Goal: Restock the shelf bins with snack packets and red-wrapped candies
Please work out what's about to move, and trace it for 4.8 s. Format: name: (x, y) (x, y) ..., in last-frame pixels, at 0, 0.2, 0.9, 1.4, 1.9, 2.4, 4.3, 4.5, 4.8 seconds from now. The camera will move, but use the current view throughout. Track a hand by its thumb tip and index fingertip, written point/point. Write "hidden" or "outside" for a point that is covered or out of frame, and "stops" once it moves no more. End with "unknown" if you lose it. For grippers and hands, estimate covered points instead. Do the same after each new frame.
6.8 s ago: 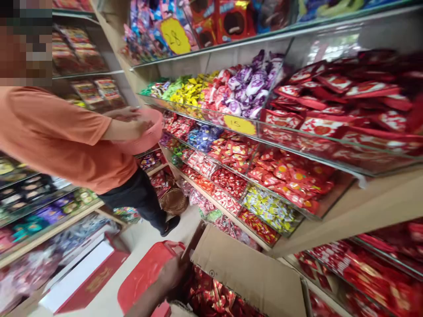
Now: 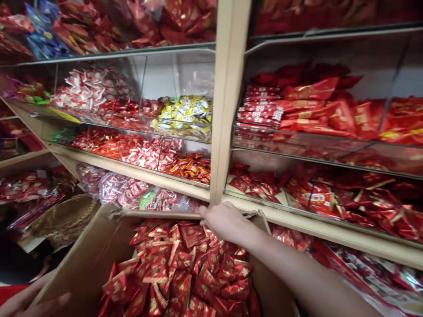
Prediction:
cardboard box of red candies: (173, 269) (210, 261) (229, 284) (231, 232) stops
bunch of red and gold candy packets: (254, 184) (254, 184) (254, 184) (261, 191) (259, 195) (258, 190) (256, 189) (262, 186) (261, 192)
right hand: (203, 223)/(204, 219) (236, 217)/(239, 212) (254, 221)/(258, 219) (258, 169)/(258, 171) (254, 181)/(252, 180) (262, 166)/(257, 165) (243, 162)/(244, 162) (243, 164)/(245, 163) (247, 174)/(250, 174)

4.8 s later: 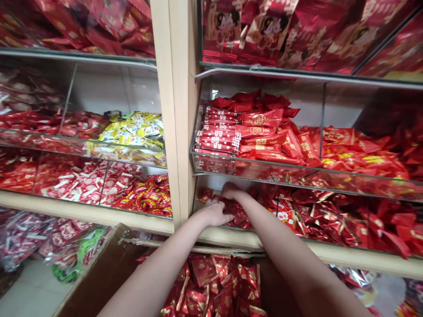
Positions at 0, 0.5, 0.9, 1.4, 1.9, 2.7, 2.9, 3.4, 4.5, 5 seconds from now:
right hand: (219, 197)/(222, 196) (222, 204)/(224, 202) (224, 189)/(219, 189) (218, 195)/(217, 190) (222, 204)/(223, 197) (230, 195)/(235, 193) (227, 190)/(228, 191) (225, 198)/(231, 196) (228, 194)/(228, 193) (233, 193)/(230, 190)

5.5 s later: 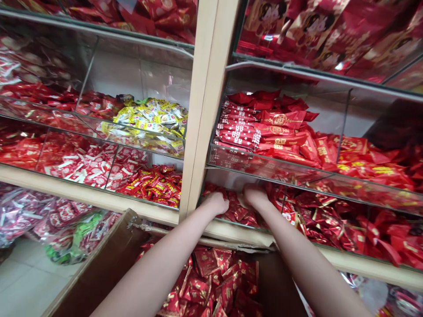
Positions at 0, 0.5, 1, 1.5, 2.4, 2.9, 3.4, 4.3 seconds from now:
left hand: (230, 200)/(225, 199) (226, 186)/(220, 171) (235, 212)/(232, 204) (236, 213)/(232, 206) (224, 187)/(221, 175) (220, 188)/(220, 179) (222, 183)/(224, 190) (229, 210)/(230, 199)
right hand: (245, 191)/(244, 192) (228, 188)/(225, 180) (241, 196)/(241, 195) (250, 186)/(250, 187) (240, 197)/(243, 193) (245, 194)/(242, 193) (238, 187)/(240, 182) unknown

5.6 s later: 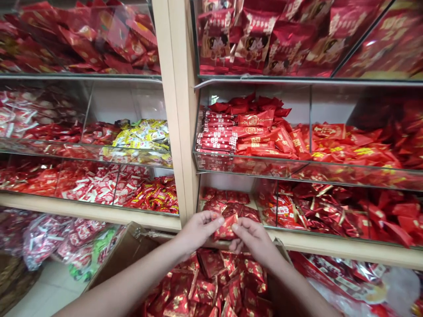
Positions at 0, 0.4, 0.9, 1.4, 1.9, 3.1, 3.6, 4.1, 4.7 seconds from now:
red candy packet with gold flowers: (226, 227) (225, 229) (229, 229) (230, 237) (231, 238) (228, 240) stops
left hand: (226, 219)/(223, 218) (223, 223)/(218, 222) (224, 223)/(222, 222) (224, 228)/(222, 227) stops
right hand: (230, 227)/(231, 233) (234, 226)/(236, 234) (238, 218)/(237, 227) (228, 195)/(230, 193) unknown

